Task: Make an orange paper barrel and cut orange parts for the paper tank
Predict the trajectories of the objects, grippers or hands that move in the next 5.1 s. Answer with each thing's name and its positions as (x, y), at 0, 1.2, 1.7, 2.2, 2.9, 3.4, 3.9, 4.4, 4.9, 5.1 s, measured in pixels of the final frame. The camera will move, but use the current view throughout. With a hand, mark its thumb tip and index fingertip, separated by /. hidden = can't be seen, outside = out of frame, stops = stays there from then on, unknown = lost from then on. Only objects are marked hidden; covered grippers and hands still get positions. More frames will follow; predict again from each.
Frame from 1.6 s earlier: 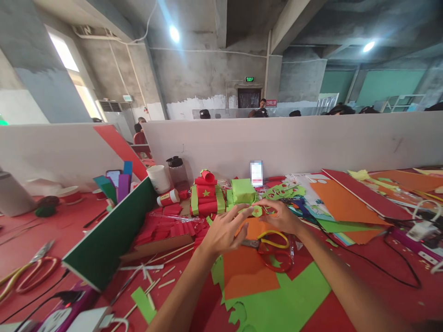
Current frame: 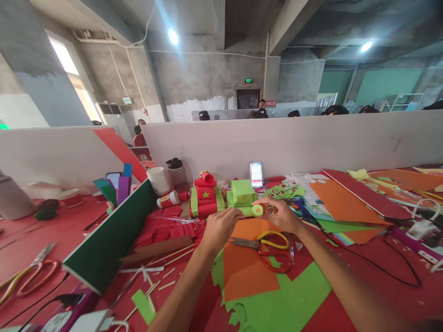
orange paper tube with green cap: (258, 212) (268, 207) (264, 232) (260, 219) (252, 219) (250, 220) (250, 219) (250, 226) (258, 215) (259, 214)
left hand: (240, 215)/(241, 218) (240, 219)/(242, 222) (249, 215)/(241, 223) (249, 218)/(240, 222) (250, 218)/(242, 221) (248, 215)/(239, 220) (243, 210)/(234, 217) (250, 217)/(237, 219) (232, 205)/(228, 205) (240, 216)/(237, 225)
right hand: (258, 217)/(254, 206) (270, 194)/(270, 188) (259, 216)/(255, 205) (259, 217)/(257, 194) (254, 224)/(248, 208) (254, 225)/(248, 207) (255, 226)/(249, 205) (255, 235)/(241, 213) (265, 224)/(256, 201) (266, 223)/(259, 205)

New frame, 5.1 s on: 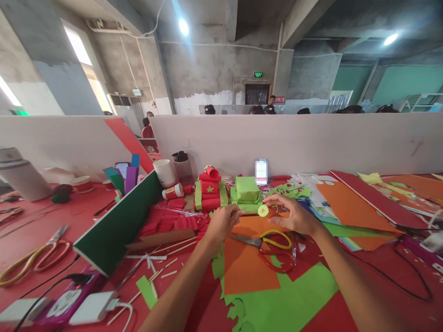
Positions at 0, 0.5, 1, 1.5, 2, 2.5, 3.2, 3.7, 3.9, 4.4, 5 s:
orange paper tube with green cap: (263, 212) (263, 217) (258, 208) (259, 209) (255, 217) (253, 216) (255, 220) (256, 228) (257, 232) (257, 234) (260, 237)
left hand: (243, 213)/(240, 221) (248, 218)/(250, 202) (250, 211)/(246, 204) (253, 221)/(253, 208) (253, 223)/(257, 212) (254, 224)/(256, 208) (250, 230)/(255, 223) (250, 237)/(256, 229) (251, 242)/(258, 234) (250, 243)/(257, 236) (250, 245)/(255, 240)
right hand: (269, 221)/(264, 204) (261, 222)/(258, 210) (261, 216)/(259, 193) (262, 212)/(267, 186) (254, 226)/(253, 203) (256, 220)/(250, 206) (260, 224)/(255, 215) (262, 227)/(261, 228) (263, 230)/(265, 235) (265, 230)/(268, 235) (268, 235)/(271, 236)

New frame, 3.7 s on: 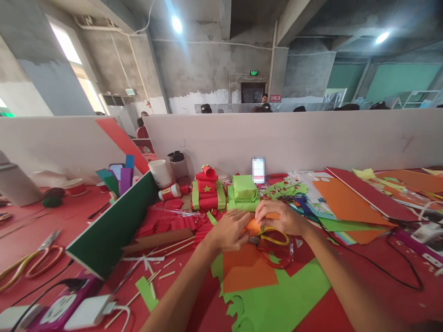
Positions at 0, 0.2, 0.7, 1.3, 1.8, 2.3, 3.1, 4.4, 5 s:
orange paper tube with green cap: (253, 226) (254, 230) (255, 232) (257, 234) (256, 235) (255, 233) (255, 230) (269, 204) (275, 196)
left hand: (247, 235)/(254, 227) (248, 240)/(256, 232) (248, 242)/(255, 234) (248, 243)/(253, 238) (247, 242)/(251, 237) (245, 241)/(250, 235) (254, 240)/(254, 233) (220, 217)/(231, 215) (229, 223)/(233, 222)
right hand: (260, 225)/(258, 226) (261, 228)/(262, 232) (262, 228)/(265, 232) (265, 232)/(268, 233) (265, 233)/(262, 231) (268, 222)/(270, 224) (263, 230)/(263, 227) (272, 196)/(271, 185) (276, 192)/(277, 183)

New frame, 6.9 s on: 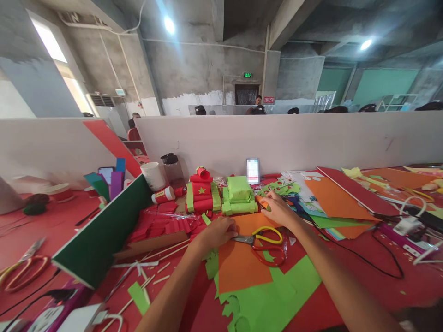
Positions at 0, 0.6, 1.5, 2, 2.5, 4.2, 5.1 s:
orange paper tube with green cap: (263, 203) (262, 201) (261, 200) (261, 200) (261, 200) (261, 200) (268, 193)
notched orange paper sheet: (244, 258) (244, 258) (241, 255) (239, 244) (225, 220) (234, 257) hidden
scissors with yellow and red handles: (253, 241) (253, 241) (261, 223) (267, 206) (287, 202) (272, 196) (296, 202)
left hand: (235, 234)/(234, 237) (230, 240)/(231, 237) (223, 220)/(227, 216) (224, 228)/(233, 218) (216, 196)/(212, 202) (223, 229)/(231, 222) unknown
right hand: (263, 210)/(260, 204) (261, 203)/(257, 193) (251, 225)/(251, 225) (257, 212)/(262, 215) (277, 190)/(272, 193) (260, 191)/(261, 184) (270, 201)/(267, 199)

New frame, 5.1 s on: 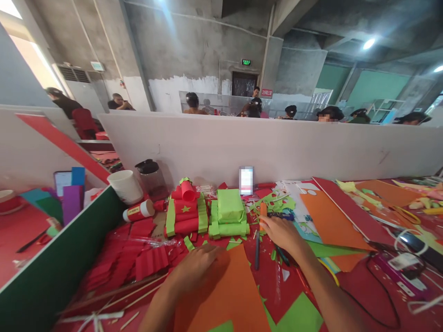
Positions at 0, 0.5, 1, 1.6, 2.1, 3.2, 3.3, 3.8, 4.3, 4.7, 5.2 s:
orange paper tube with green cap: (263, 215) (263, 211) (250, 218) stops
notched orange paper sheet: hidden hidden hidden (228, 291) (239, 286) (253, 286) (256, 284) (256, 288) (259, 290) stops
gray-blue pen: (257, 251) (257, 251) (257, 251) (258, 237) (252, 240) (268, 223) (265, 224) (262, 229) (260, 235) (251, 248) (244, 255)
right hand: (265, 226)/(261, 221) (262, 225)/(258, 221) (261, 224)/(258, 223) (263, 245)/(257, 233) (252, 253)/(243, 245) (269, 226)/(264, 222) (264, 228)/(260, 230) (254, 244)/(255, 243) (256, 240)/(249, 238) (240, 253)/(239, 246) (231, 257)/(232, 260)

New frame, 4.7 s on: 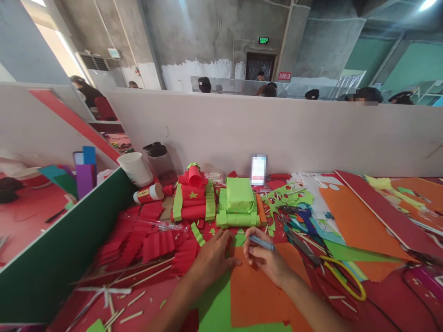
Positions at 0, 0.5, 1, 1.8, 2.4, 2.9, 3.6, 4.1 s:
gray-blue pen: (261, 243) (253, 248) (251, 247) (251, 249) (252, 248) (252, 248) (253, 248) (290, 233)
right hand: (249, 246)/(247, 239) (238, 248)/(239, 252) (239, 249)/(239, 254) (239, 252)/(241, 258) (241, 250)/(242, 256) (240, 251)/(242, 258) (240, 251)/(243, 258) (277, 219)/(270, 216)

